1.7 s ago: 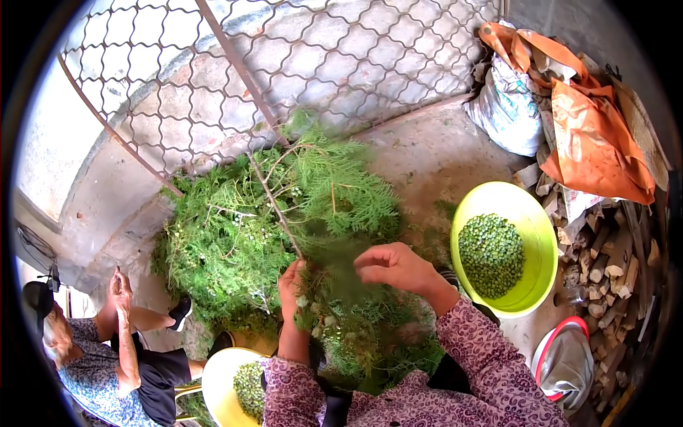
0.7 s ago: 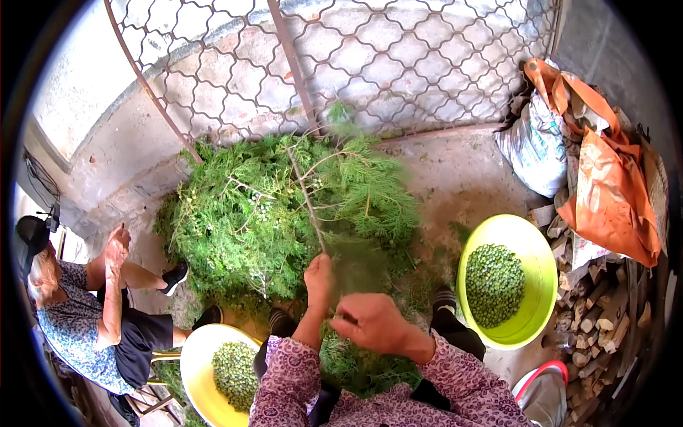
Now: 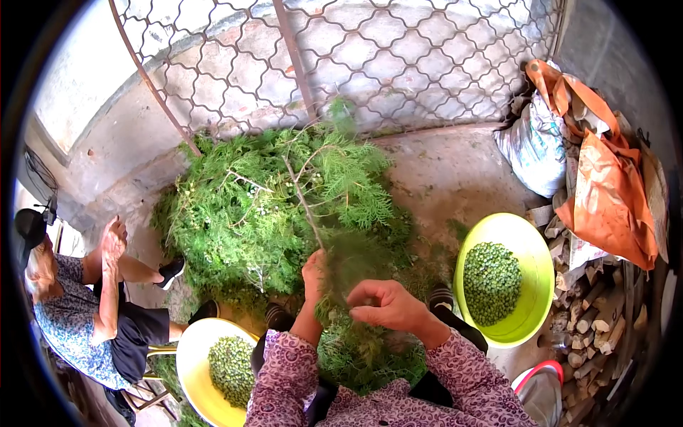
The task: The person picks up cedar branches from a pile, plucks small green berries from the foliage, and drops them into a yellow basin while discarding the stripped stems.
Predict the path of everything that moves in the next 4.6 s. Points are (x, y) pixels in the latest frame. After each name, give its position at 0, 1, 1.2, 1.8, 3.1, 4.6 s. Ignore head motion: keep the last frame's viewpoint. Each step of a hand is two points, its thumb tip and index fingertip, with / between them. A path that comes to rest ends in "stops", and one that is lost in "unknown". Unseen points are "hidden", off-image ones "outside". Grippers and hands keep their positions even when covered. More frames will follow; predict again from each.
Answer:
leafy cedar branch with green berries: (333, 243) (333, 243) (330, 240) (327, 240) (311, 239) (308, 248)
left hand: (322, 251)/(331, 250) (317, 247)/(326, 254) (308, 246)/(319, 249) (306, 245)/(317, 249) (286, 245)/(294, 247) (292, 251)/(302, 250)
right hand: (354, 313)/(350, 303) (346, 330)/(360, 325) (356, 349)/(356, 352) (340, 327)/(357, 315) (375, 299)/(364, 302) (377, 314)/(371, 317)

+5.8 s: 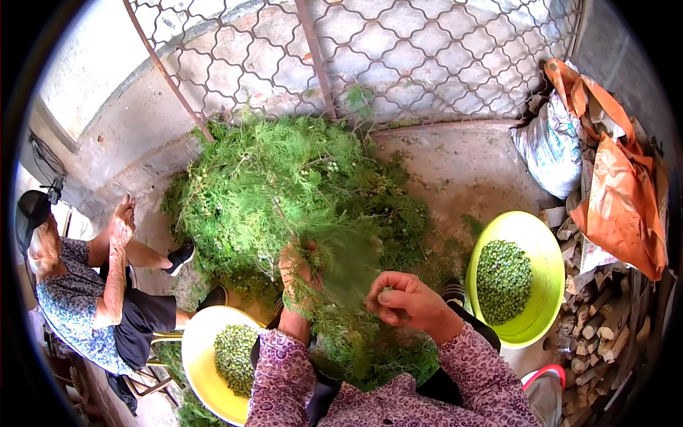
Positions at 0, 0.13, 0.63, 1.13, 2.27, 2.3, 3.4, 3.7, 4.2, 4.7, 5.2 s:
leafy cedar branch with green berries: (313, 246) (314, 241) (314, 239) (331, 245) (347, 250) (347, 250) (379, 288) (387, 296) (385, 296) (378, 284) (381, 289)
left hand: (292, 245)/(305, 240) (300, 241)/(312, 238) (304, 246)/(308, 242) (300, 250)/(312, 243) (339, 253)/(347, 250) (339, 251)/(347, 249) (365, 282)/(359, 245) (385, 311)/(398, 269) (385, 301)/(389, 296) (372, 270)/(378, 267) (379, 283)/(382, 282)
right hand: (383, 296)/(373, 294) (372, 301)/(361, 296) (347, 333)/(347, 319) (506, 238)/(506, 223) (404, 276)/(404, 238) (401, 279)/(400, 241) (403, 280)/(394, 273) (399, 303)/(392, 294) (412, 271)/(408, 262) (400, 270)/(400, 257) (416, 258)/(412, 256)

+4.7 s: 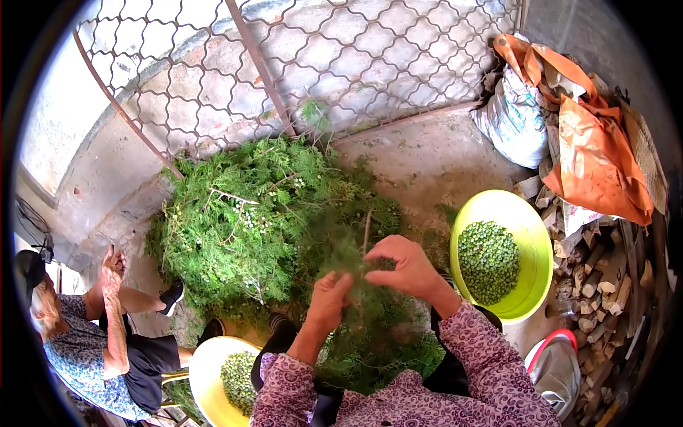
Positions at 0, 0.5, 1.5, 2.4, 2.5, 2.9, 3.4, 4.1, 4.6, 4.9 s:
leafy cedar branch with green berries: (357, 288) (362, 293) (356, 289) (362, 288) (361, 288) (357, 290) (358, 286) (348, 287) (341, 279) (355, 283)
left hand: (349, 276)/(355, 272) (359, 288)/(361, 285) (345, 277)/(347, 273) (348, 284)/(348, 280) (348, 284)/(348, 281) (343, 285)/(345, 280) (340, 278)/(342, 275) (310, 255)/(313, 259) (293, 248)/(301, 251) (284, 246)/(293, 239)
right hand: (374, 271)/(372, 258) (388, 257)/(383, 256) (389, 253)/(385, 254) (372, 270)/(369, 268) (370, 271)/(369, 270) (400, 243)/(400, 242) (370, 273)/(370, 273) (446, 241)/(450, 219) (352, 308)/(354, 279) (368, 276)/(366, 265)

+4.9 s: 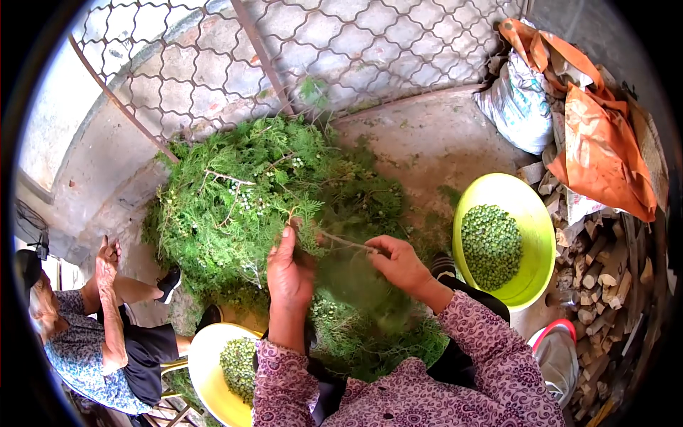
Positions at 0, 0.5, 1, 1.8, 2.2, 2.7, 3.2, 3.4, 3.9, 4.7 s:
leafy cedar branch with green berries: (357, 267) (379, 257) (364, 270) (368, 255) (351, 253) (329, 245) (366, 267) (367, 257) (355, 231) (336, 240)
left hand: (283, 229)/(292, 220) (367, 297)/(382, 276) (372, 288)/(380, 282) (369, 268)/(373, 266) (322, 236)/(329, 240) (291, 225)/(305, 239) (349, 302)/(376, 296) (339, 317)/(382, 302) (370, 272)/(348, 230) (323, 238)/(329, 236)
right hand: (371, 259)/(369, 247) (388, 246)/(382, 242) (376, 267)/(372, 264) (384, 237)/(383, 238) (492, 196)/(497, 179) (359, 275)/(352, 285) (361, 259)/(348, 257) (360, 270)/(352, 265) (360, 280)/(355, 265) (379, 266)/(379, 243)

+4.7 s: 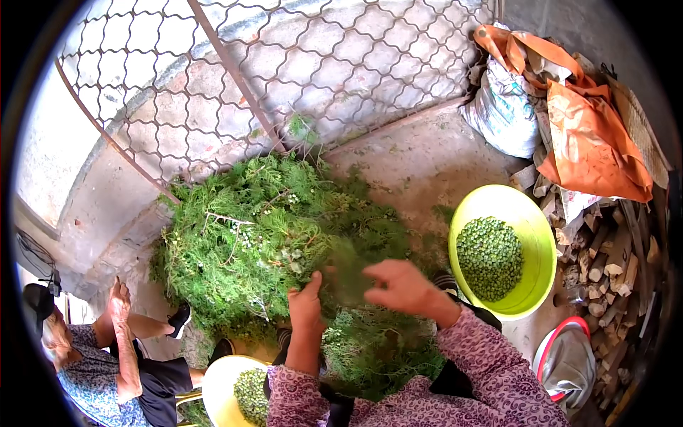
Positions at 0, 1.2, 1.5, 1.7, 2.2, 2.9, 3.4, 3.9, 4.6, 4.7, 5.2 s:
leafy cedar branch with green berries: (329, 272) (321, 303) (317, 299) (313, 296) (311, 302) (313, 294) (342, 286) (362, 286) (367, 294) stops
left hand: (316, 271)/(322, 269) (229, 287)/(245, 286) (220, 291)/(249, 286) (222, 290)/(237, 283) (217, 288)/(233, 281) (241, 288)/(252, 282) (327, 289)/(331, 285) (357, 292)/(359, 285) (364, 299)/(366, 285) (365, 299)/(367, 286) (364, 299)/(368, 290)
right hand: (370, 292)/(368, 271) (430, 217)/(426, 215) (408, 238)/(419, 218) (398, 245)/(403, 228) (390, 272)/(395, 268) (401, 261)/(406, 256) (381, 263)/(377, 257) (376, 265)/(368, 260) (383, 258)/(376, 254) (383, 260)/(375, 253) (387, 259)/(379, 247)

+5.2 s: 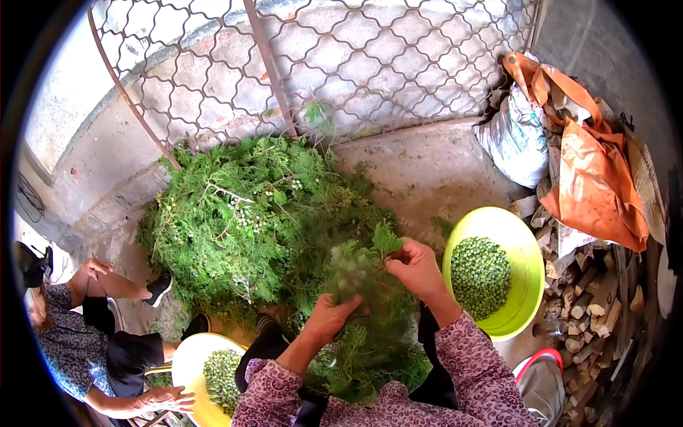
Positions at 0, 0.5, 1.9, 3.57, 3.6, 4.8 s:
right hand: (389, 262)/(382, 248) (388, 268)/(378, 259) (377, 275)/(369, 272) (374, 270)/(379, 270) (374, 272)/(379, 272) (379, 285)/(377, 286)

